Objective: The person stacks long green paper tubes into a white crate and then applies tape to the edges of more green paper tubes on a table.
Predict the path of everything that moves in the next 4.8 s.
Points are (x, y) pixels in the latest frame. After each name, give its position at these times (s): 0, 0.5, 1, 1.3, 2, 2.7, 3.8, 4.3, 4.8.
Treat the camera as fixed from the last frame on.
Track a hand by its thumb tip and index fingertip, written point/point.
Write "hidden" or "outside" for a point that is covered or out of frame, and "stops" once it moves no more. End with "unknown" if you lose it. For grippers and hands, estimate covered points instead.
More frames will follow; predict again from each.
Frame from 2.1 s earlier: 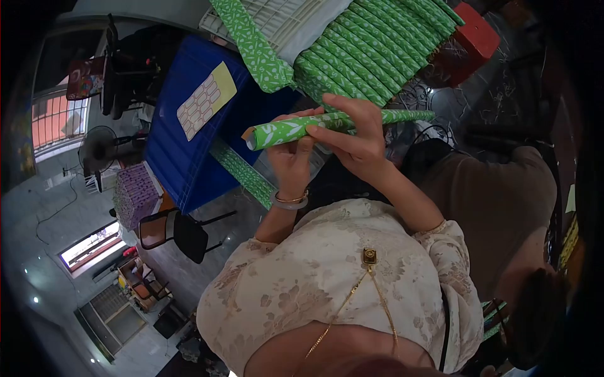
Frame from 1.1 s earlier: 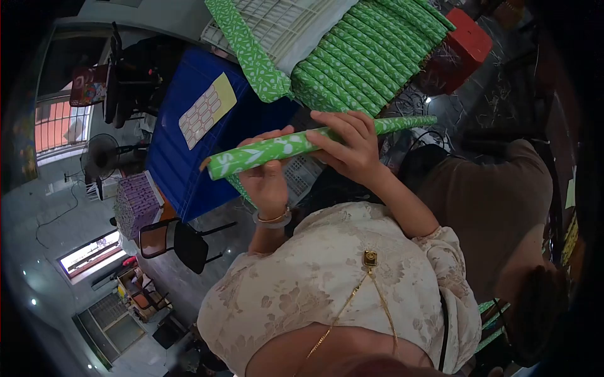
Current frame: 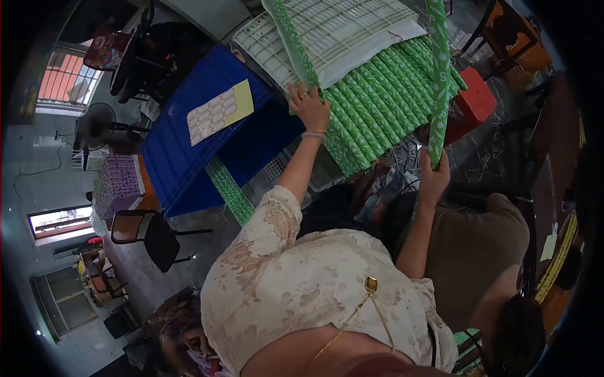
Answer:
green patterned paper tube: (440, 108) (453, 96) (414, 80) (326, 91) (337, 109) (451, 114) (423, 100) (418, 82) (419, 81)
green patterned wrapping paper strips: (296, 49) (273, 46) (221, 70) stops
left hand: (322, 100)/(314, 90) (265, 93)/(268, 82) (282, 136)/(277, 124) (346, 114)/(342, 94) (231, 94)/(237, 90) (414, 94)/(418, 85) (404, 56)/(404, 54) stops
right hand: (425, 151)/(431, 145) (434, 146)/(441, 141) (406, 135)/(416, 125) (361, 143)/(371, 126) (393, 134)/(392, 116) (464, 142)/(471, 138) (476, 168)/(478, 171) (452, 120)/(450, 125) (442, 105)/(448, 112)

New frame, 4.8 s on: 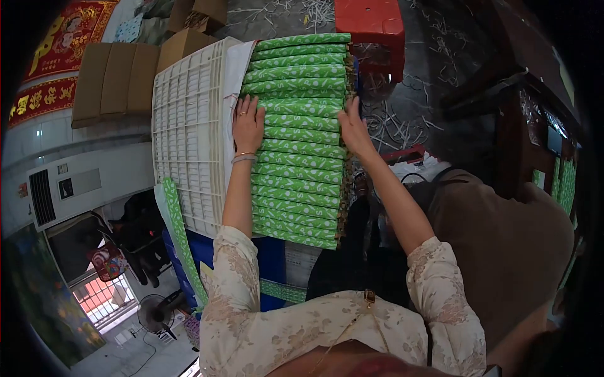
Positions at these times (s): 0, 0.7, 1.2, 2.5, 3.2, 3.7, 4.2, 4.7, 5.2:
green patterned paper tube: (297, 107) (293, 103) (293, 103) (294, 96) (296, 90) (297, 90) (290, 83) stops
green patterned paper tube: (297, 84) (292, 85) (293, 89) (297, 76) (297, 76) (297, 76) (297, 85) (312, 82) (340, 77)
left hand: (261, 110)/(256, 98) (251, 105)/(245, 97) (245, 99)/(233, 88) (252, 98)/(245, 91) (261, 101)/(259, 91) (250, 98)/(251, 90) (260, 87)/(258, 77) (262, 86)/(261, 75) (262, 86)/(252, 72)
right hand: (339, 111)/(357, 97) (337, 89)/(357, 67) (340, 86)/(352, 67) (353, 104)/(364, 89) (350, 103)/(362, 89) (341, 102)/(345, 93) (337, 89)/(339, 76) (396, 93)/(397, 81) (444, 93)/(451, 83)

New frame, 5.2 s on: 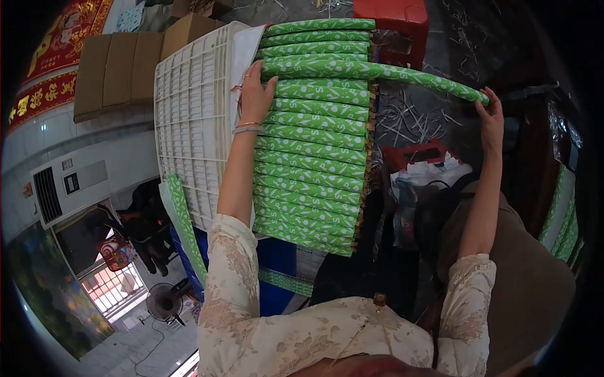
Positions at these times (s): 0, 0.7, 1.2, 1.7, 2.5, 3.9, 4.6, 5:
green patterned paper tube: (363, 70) (363, 65) (363, 64) (366, 64) (369, 63) outside (439, 366) (457, 351)
left hand: (274, 78)/(262, 61) (331, 81)/(315, 64) (327, 74)/(314, 59) (305, 78)/(294, 63) (299, 76)/(291, 66) outside outside (453, 376)/(459, 371)
right hand: (478, 99)/(484, 87) (485, 95)/(493, 89) (480, 89)/(479, 86) (479, 91)/(479, 87) (451, 71)/(438, 68) unknown

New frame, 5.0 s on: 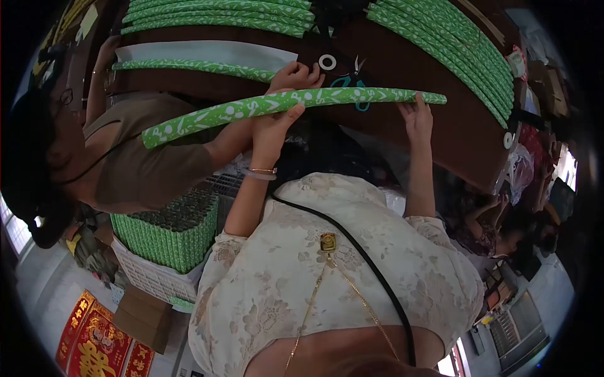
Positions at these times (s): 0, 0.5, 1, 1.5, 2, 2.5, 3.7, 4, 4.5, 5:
green patterned paper tube: (297, 99) (306, 87) (278, 85) (277, 88) (278, 90) (270, 87) (268, 95) stops
left hand: (299, 107)/(293, 94) (293, 91)/(290, 89) (277, 94)/(271, 84) (271, 92)/(270, 89) (269, 94)/(268, 90) (268, 92)/(266, 85) (268, 97)/(267, 96) (266, 97)/(263, 92) (265, 93)/(261, 90) (265, 93)/(256, 90)
right hand: (420, 94)/(420, 92) (352, 84)/(352, 73) (300, 85)/(297, 76) (294, 86)/(292, 81) (295, 90)/(292, 81) (288, 95)/(285, 81) (275, 97)/(277, 92) (279, 92)/(279, 90) stops

